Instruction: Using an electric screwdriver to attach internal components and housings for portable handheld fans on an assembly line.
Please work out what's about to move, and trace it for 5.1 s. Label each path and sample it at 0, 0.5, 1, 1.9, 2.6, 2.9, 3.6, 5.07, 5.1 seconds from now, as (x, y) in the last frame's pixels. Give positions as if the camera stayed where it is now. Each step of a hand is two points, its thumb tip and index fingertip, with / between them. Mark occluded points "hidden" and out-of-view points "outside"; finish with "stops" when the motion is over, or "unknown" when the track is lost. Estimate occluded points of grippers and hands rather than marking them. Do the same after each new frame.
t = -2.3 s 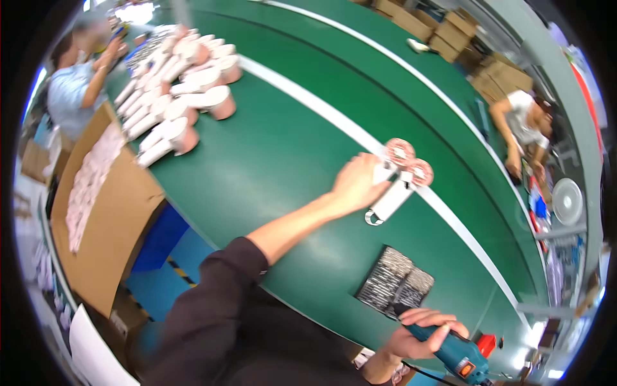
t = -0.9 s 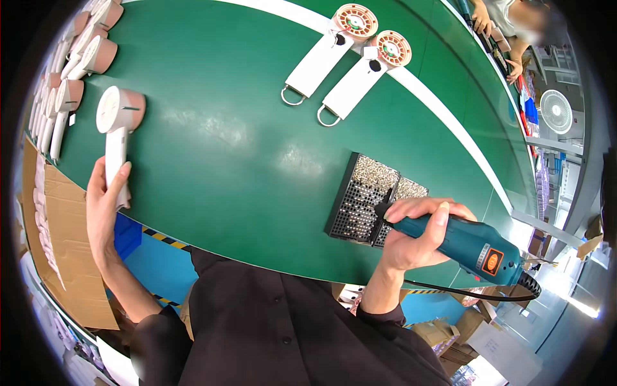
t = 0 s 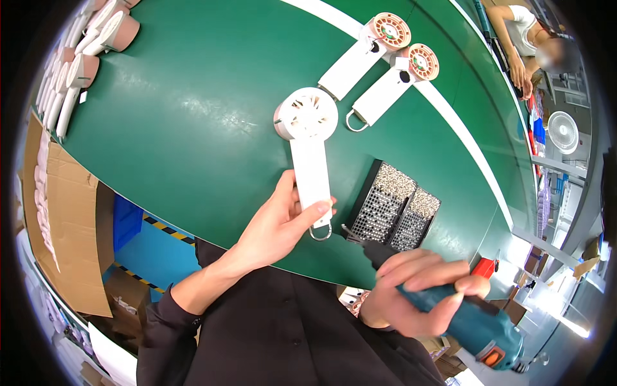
teal electric screwdriver: (455, 311) (428, 303) (428, 318) (462, 268) (471, 299) (469, 268) (464, 263) (469, 287) (471, 277)
white and pink handheld fan: (308, 154) (313, 156) (314, 156) (304, 197) (306, 214) (306, 214) (306, 210) stops
left hand: (323, 203)/(318, 181) (325, 204)/(320, 181) (323, 204)/(318, 185) (282, 224)/(293, 185) (281, 245)/(323, 211) (273, 243)/(321, 209) (274, 242)/(322, 207) (285, 236)/(324, 206) (285, 236)/(324, 206)
right hand: (457, 305)/(464, 282) (407, 279)/(413, 257) (389, 314)/(424, 286) (445, 232)/(455, 229) (485, 286)/(493, 267) (457, 234)/(472, 227) (450, 227)/(460, 225) (464, 266)/(480, 250) (470, 248)/(482, 238)

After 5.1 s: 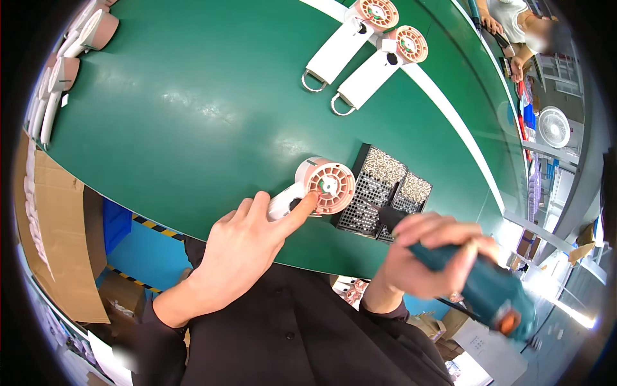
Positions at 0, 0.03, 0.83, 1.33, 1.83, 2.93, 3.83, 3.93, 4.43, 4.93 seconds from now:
teal electric screwdriver: (468, 275) (468, 265) (461, 248) (468, 290) (434, 279) (484, 260) (480, 257) (480, 267) (461, 292) (457, 254)
white and pink handheld fan: (296, 198) (296, 198) (297, 196) (294, 212) (292, 212) (296, 205) (299, 203) (299, 204) (299, 207) (299, 209)
left hand: (274, 227)/(313, 195) (274, 228)/(313, 195) (276, 226)/(314, 192) (267, 236)/(308, 209) (269, 236)/(309, 209) (272, 233)/(307, 204) (277, 230)/(311, 199) (272, 232)/(313, 200) (273, 232)/(316, 202) (279, 236)/(278, 195)
right hand: (462, 254)/(477, 237) (466, 235)/(479, 224) (439, 214)/(450, 208) (486, 282)/(499, 255) (431, 262)/(447, 226) (491, 235)/(491, 231) (481, 229)/(481, 228) (489, 245)/(487, 240) (473, 288)/(485, 254) (434, 215)/(441, 206)

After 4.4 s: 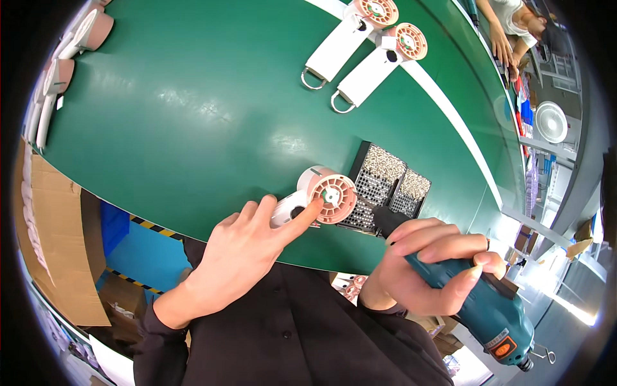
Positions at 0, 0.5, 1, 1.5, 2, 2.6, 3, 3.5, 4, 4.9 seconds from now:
teal electric screwdriver: (463, 289) (458, 251) (452, 296) (429, 325) (446, 307) (476, 271) (468, 240) (465, 234) (462, 284) (409, 309)
white and pink handheld fan: (298, 206) (298, 209) (289, 214) (252, 150) (304, 8) (305, 19) stops
white and pink handheld fan: (51, 97) (51, 97) (51, 97) (51, 97) (51, 97) (47, 99) (55, 103) (105, 123) (311, 153) (312, 151)
left hand: (272, 232)/(316, 200) (279, 235)/(277, 194) (272, 237)/(269, 203) (226, 183)/(217, 138) (303, 28)/(282, 10) unknown
right hand: (475, 285)/(487, 251) (436, 213)/(442, 203) (417, 267)/(437, 240) (416, 365)/(450, 326) (436, 287)/(452, 267) (482, 254)/(484, 236) (454, 204)/(464, 199) (451, 194)/(459, 194) (472, 266)/(476, 246) (383, 300)/(406, 276)

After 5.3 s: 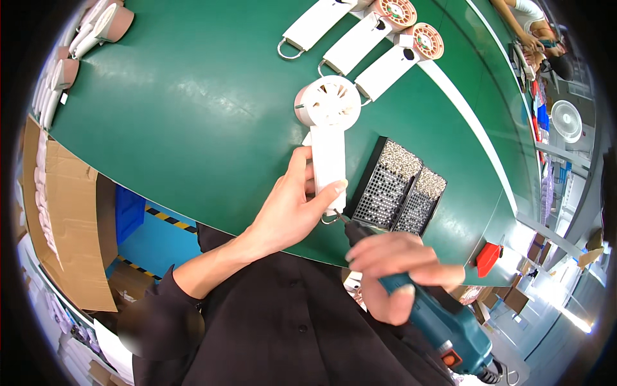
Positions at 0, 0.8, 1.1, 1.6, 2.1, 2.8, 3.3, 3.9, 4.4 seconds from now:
teal electric screwdriver: (424, 307) (461, 256) (471, 268) (450, 301) (429, 286) (470, 260) (464, 252) (464, 274) (460, 243)
white and pink handheld fan: (328, 143) (289, 173) (294, 175) (304, 191) (305, 192) (300, 184) (298, 184) (298, 199) (297, 200)
left hand: (339, 185)/(327, 156) (270, 198)/(268, 161) (277, 205)/(294, 166) (281, 219)/(322, 190) (278, 218)/(321, 183) (276, 210)/(318, 179) (277, 211)/(317, 179) (266, 220)/(312, 196) (272, 223)/(312, 200)
right hand: (407, 302)/(427, 275) (446, 219)/(456, 214) (475, 242)/(482, 231) (457, 296)/(475, 257) (403, 246)/(420, 228) (461, 225)/(470, 216) (447, 214)/(459, 212) (495, 272)/(495, 238) (492, 228)/(484, 189)

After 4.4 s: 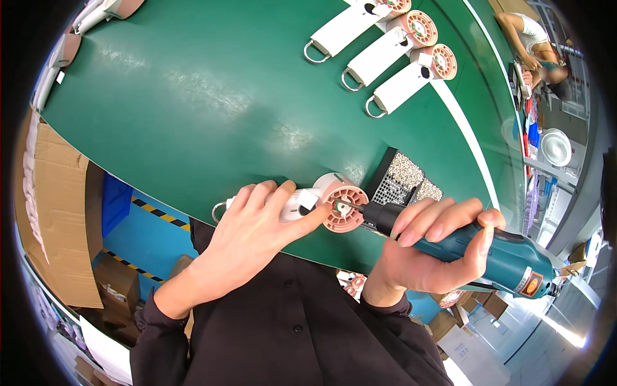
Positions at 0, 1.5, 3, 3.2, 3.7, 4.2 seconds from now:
teal electric screwdriver: (468, 251) (441, 305) (475, 265) (473, 266) (475, 295) (457, 293)
white and pink handheld fan: (307, 203) (312, 207) (310, 204) (313, 205) (319, 204) (320, 205)
left hand: (280, 225)/(323, 204) (288, 233)/(329, 207) (283, 228)/(322, 202) (286, 227)/(323, 202) (288, 227)/(335, 202) (292, 230)/(334, 206)
right hand: (493, 239)/(491, 208) (404, 293)/(436, 249) (477, 241)/(479, 240) (476, 241)/(477, 243) (493, 291)/(494, 275) (461, 285)/(471, 260)

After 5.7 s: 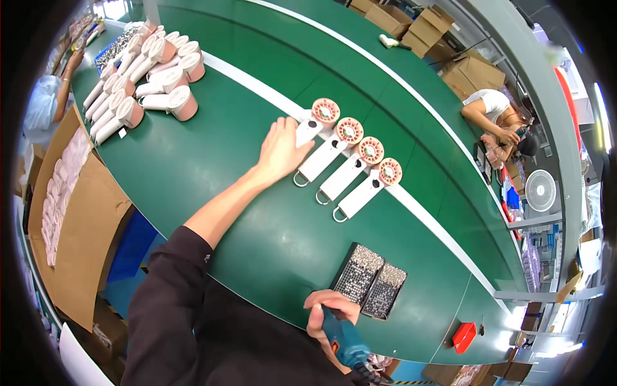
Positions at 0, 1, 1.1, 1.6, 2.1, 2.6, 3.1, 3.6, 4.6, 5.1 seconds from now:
teal electric screwdriver: (340, 333) (405, 325) (428, 318) (424, 296) (420, 296) (396, 317) (384, 318) (412, 333) (428, 296) (409, 315)
white and pink handheld fan: (118, 121) (111, 116) (117, 117) (200, 188) (296, 225) (318, 232) (316, 231) (316, 232) (307, 259) (311, 270)
left hand: (309, 142)/(294, 129) (106, 127)/(103, 109) (108, 127)/(105, 113) (188, 193)/(182, 188) (292, 257)/(286, 227) (323, 263)/(314, 233) (325, 263)/(311, 233) (320, 264)/(309, 234) (280, 284)/(315, 261) (287, 290)/(323, 271)
right hand: (307, 303)/(328, 301) (386, 309)/(400, 296) (420, 301)/(432, 295) (408, 273)/(423, 272) (406, 272)/(420, 273) (393, 313)/(403, 295) (358, 300)/(380, 296) (415, 327)/(429, 313) (415, 271)/(427, 271) (412, 306)/(422, 291)

